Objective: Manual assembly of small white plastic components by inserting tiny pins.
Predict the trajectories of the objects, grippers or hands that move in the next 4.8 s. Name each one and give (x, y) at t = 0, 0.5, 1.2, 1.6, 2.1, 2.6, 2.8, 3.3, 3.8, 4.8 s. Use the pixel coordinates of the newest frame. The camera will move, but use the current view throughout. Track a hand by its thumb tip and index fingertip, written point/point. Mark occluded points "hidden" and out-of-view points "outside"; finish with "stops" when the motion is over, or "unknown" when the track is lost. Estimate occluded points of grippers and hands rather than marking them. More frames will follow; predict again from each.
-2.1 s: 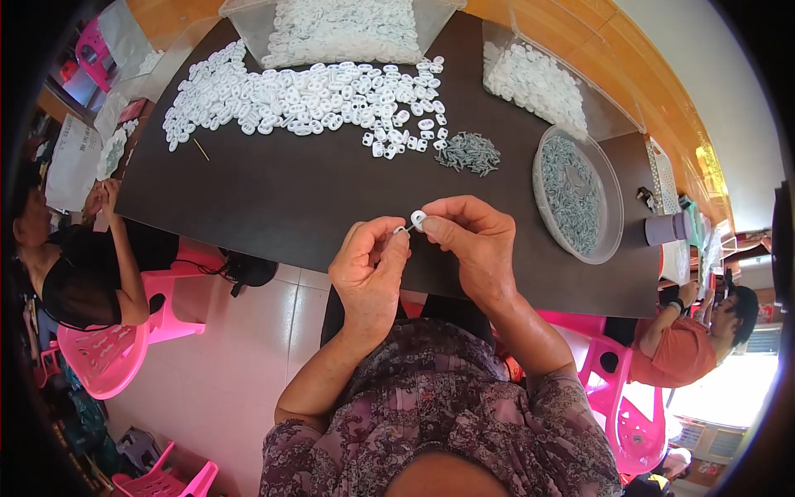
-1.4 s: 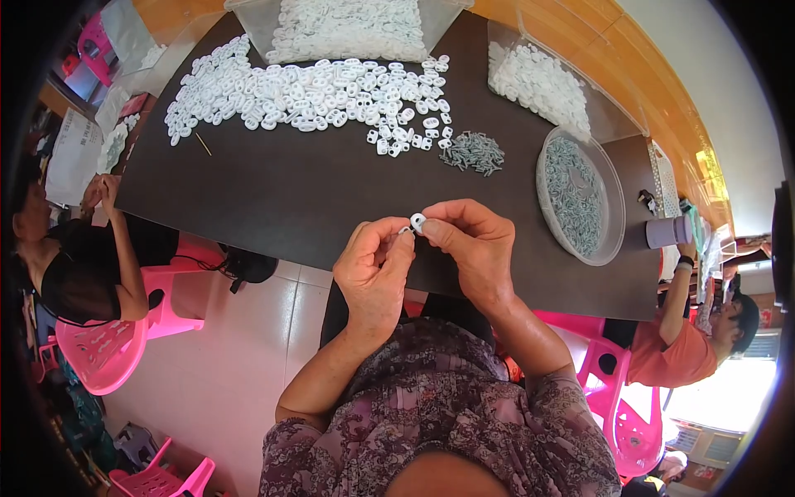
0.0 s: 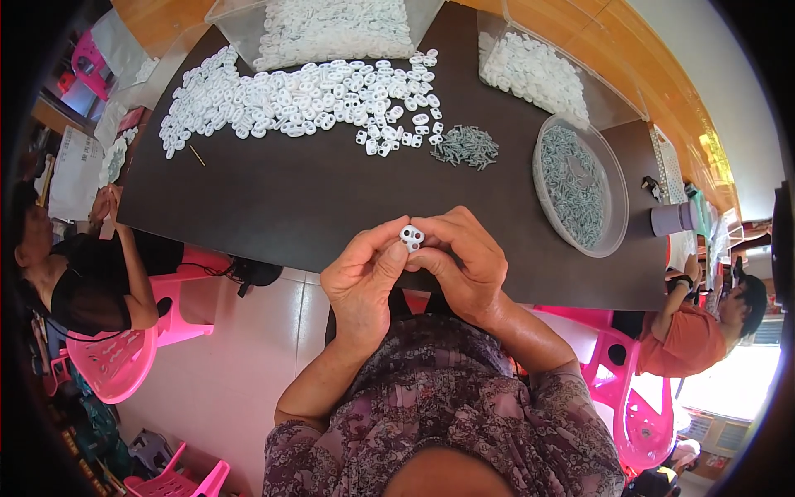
white oval plastic shell: (412, 235) (406, 240) (404, 248) (395, 251) (405, 255) (405, 259) (405, 253) (502, 120) hidden hidden
white plastic insert with pin: (411, 245) (405, 250) (404, 258) (397, 261) (407, 264) (406, 263) (407, 257) (502, 122) hidden hidden
small white plastic insert: hidden hidden hidden hidden hidden hidden hidden hidden (373, 136) (396, 194)
left hand: (401, 244)/(401, 218) (397, 255)/(397, 225) (392, 257)/(396, 237) (383, 256)/(388, 241) (392, 262)/(394, 245) (390, 267)/(394, 249) (393, 259)/(394, 246) (363, 217)/(365, 194) (363, 161)/(372, 141) (387, 182)/(394, 188)
right hand: (418, 251)/(421, 225) (414, 256)/(415, 227) (406, 262)/(411, 233) (397, 266)/(405, 236) (400, 267)/(413, 239) (397, 264)/(411, 244) (401, 257)/(411, 240) (515, 129)/(517, 121) (543, 59)/(546, 49) (405, 201)/(406, 199)

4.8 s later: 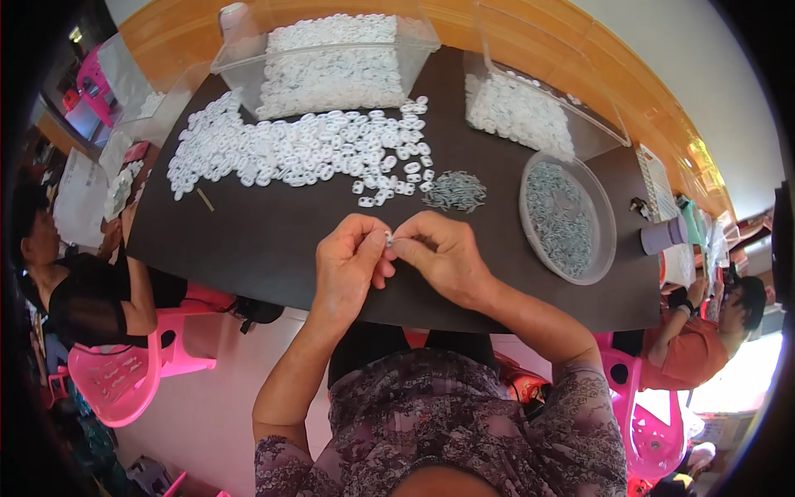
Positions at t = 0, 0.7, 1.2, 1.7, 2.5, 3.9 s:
small white plastic insert: (389, 240) (404, 261) (402, 263) (398, 262) (393, 261) (390, 266)
left hand: (381, 230)/(388, 235) (396, 260)/(402, 259) (394, 264)/(400, 260) (390, 261)/(396, 256) (391, 264)/(391, 245) (390, 268)/(395, 261)
right hand: (398, 246)/(399, 244) (457, 211)/(455, 205) (440, 214)/(434, 211) (438, 218)/(436, 218) (422, 260)/(416, 251) (410, 266)/(408, 255)

